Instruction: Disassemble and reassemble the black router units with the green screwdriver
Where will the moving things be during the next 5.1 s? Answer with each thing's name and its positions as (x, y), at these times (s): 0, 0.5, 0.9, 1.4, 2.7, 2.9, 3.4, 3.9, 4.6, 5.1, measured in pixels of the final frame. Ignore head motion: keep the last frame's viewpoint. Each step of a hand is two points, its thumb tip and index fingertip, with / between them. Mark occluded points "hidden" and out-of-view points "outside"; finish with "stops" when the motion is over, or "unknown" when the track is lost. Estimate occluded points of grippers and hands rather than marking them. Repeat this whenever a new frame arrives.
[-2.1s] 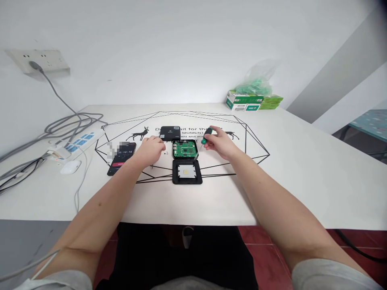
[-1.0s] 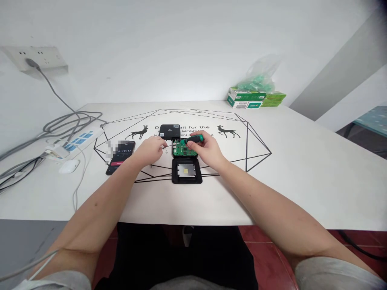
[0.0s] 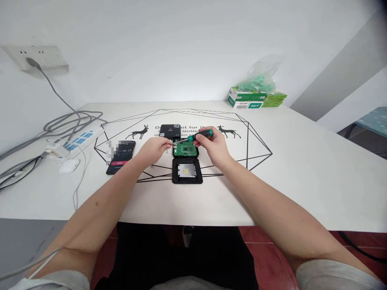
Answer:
green and black screwdriver: (197, 137) (198, 134) (198, 135) (198, 135) (199, 134) (200, 134) (191, 140) (181, 144) (182, 144) (185, 141)
left hand: (169, 144)/(172, 147) (168, 142)/(172, 143) (172, 142)/(174, 139) (172, 141)/(173, 140) (173, 140)/(171, 144) (173, 141)/(172, 145) (179, 164)/(179, 166) (178, 165)/(179, 167) (176, 165)/(175, 167) (178, 166)/(179, 165)
right hand: (194, 134)/(200, 132) (197, 131)/(202, 132) (197, 130)/(201, 133) (197, 130)/(201, 133) (198, 130)/(203, 132) (199, 130)/(203, 130) (191, 145)/(193, 126) (181, 147)/(174, 129) (182, 148)/(176, 130) (184, 145)/(181, 127)

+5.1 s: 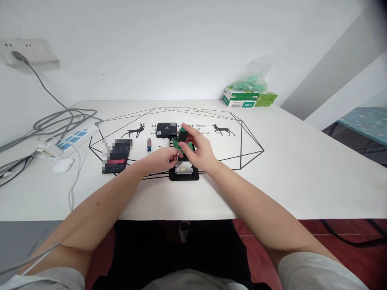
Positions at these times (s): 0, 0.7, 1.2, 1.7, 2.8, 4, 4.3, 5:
green and black screwdriver: (181, 139) (192, 133) (190, 134) (178, 138) (174, 144) (160, 155) (174, 139) (197, 137)
left hand: (175, 164)/(176, 163) (174, 158)/(179, 156) (177, 161)/(176, 162) (175, 163)/(175, 165) (173, 163)/(174, 167) (175, 160)/(180, 154) (174, 158)/(180, 157) (180, 172)/(182, 159)
right hand: (181, 143)/(178, 125) (188, 135)/(193, 117) (188, 138)/(191, 117) (180, 142)/(175, 121) (179, 146)/(167, 133) (161, 155)/(146, 152) (173, 142)/(171, 125) (195, 133)/(194, 121)

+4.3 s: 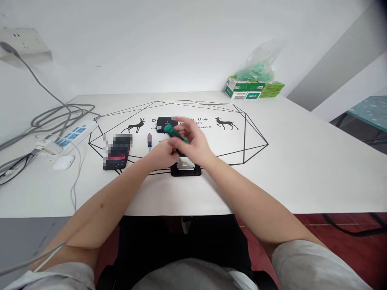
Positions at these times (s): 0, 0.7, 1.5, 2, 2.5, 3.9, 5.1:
green and black screwdriver: (175, 135) (198, 131) (203, 128) (206, 128) (205, 128) (182, 134) (186, 135)
left hand: (175, 153)/(182, 152) (181, 167)/(183, 155) (181, 157)/(185, 153) (186, 153)/(186, 154) (185, 153)/(183, 157) (179, 157)/(178, 160) (174, 158)/(179, 162)
right hand: (174, 137)/(172, 119) (197, 127)/(195, 115) (203, 120)/(209, 110) (210, 119)/(218, 113) (210, 118)/(218, 111) (176, 137)/(179, 120) (180, 139)/(183, 121)

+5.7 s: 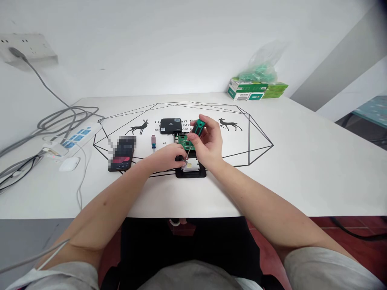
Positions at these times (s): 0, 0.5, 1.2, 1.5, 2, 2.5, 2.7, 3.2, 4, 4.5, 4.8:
green and black screwdriver: (196, 134) (202, 131) (202, 130) (187, 136) (184, 135) (183, 137) (184, 136) (188, 135) (189, 135) (189, 135) (192, 135)
left hand: (184, 163)/(184, 163) (185, 158)/(186, 162) (183, 155)/(183, 159) (182, 161)/(183, 163) (180, 160)/(181, 162) (179, 160)/(180, 164) (177, 156)/(180, 161) (166, 147)/(168, 143) (164, 143)/(167, 146) stops
right hand: (189, 136)/(197, 116) (195, 133)/(207, 114) (195, 133)/(208, 112) (184, 142)/(184, 119) (182, 143)/(180, 121) (186, 141)/(179, 124) (185, 140)/(180, 125) (192, 132)/(188, 124) (191, 132)/(187, 122) (192, 132)/(190, 126) (187, 134)/(194, 128)

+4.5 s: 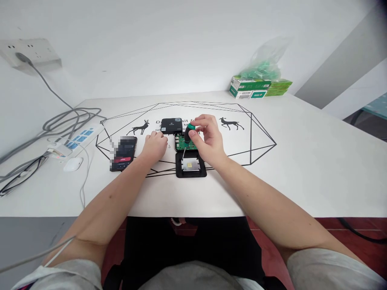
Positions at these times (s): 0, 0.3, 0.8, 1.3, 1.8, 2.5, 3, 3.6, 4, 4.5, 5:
green and black screwdriver: (189, 135) (192, 134) (190, 135) (190, 135) (189, 136) (187, 136) (187, 135) (187, 136) (187, 135) (186, 135) (197, 125)
left hand: (166, 143)/(167, 144) (166, 142)/(167, 145) (167, 140)/(168, 142) (180, 142)/(174, 143) (183, 147)/(176, 145) (183, 141)/(176, 143) (183, 144)/(179, 144) (184, 144)/(178, 145) (181, 142)/(179, 146) (179, 137)/(179, 144) (178, 136)/(178, 146)
right hand: (191, 131)/(190, 126) (187, 133)/(194, 127) (188, 132)/(186, 124) (193, 130)/(191, 124) (190, 133)/(190, 125) (191, 133)/(185, 124) (190, 133)/(188, 122) (185, 137)/(184, 126) (191, 132)/(185, 124) (183, 138)/(184, 123) (195, 130)/(204, 113)

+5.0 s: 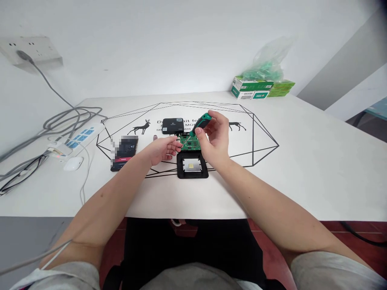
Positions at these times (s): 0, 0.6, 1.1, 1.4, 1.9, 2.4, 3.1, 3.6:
green and black screwdriver: (199, 126) (197, 127) (197, 128) (194, 131) (193, 132) (190, 136) (190, 143) (186, 146)
right hand: (197, 131)/(206, 113) (195, 133)/(204, 115) (195, 133)/(203, 115) (192, 139)/(198, 121) (192, 139)/(197, 121) (190, 143)/(192, 127) (188, 149)/(188, 132) (186, 150)/(183, 137)

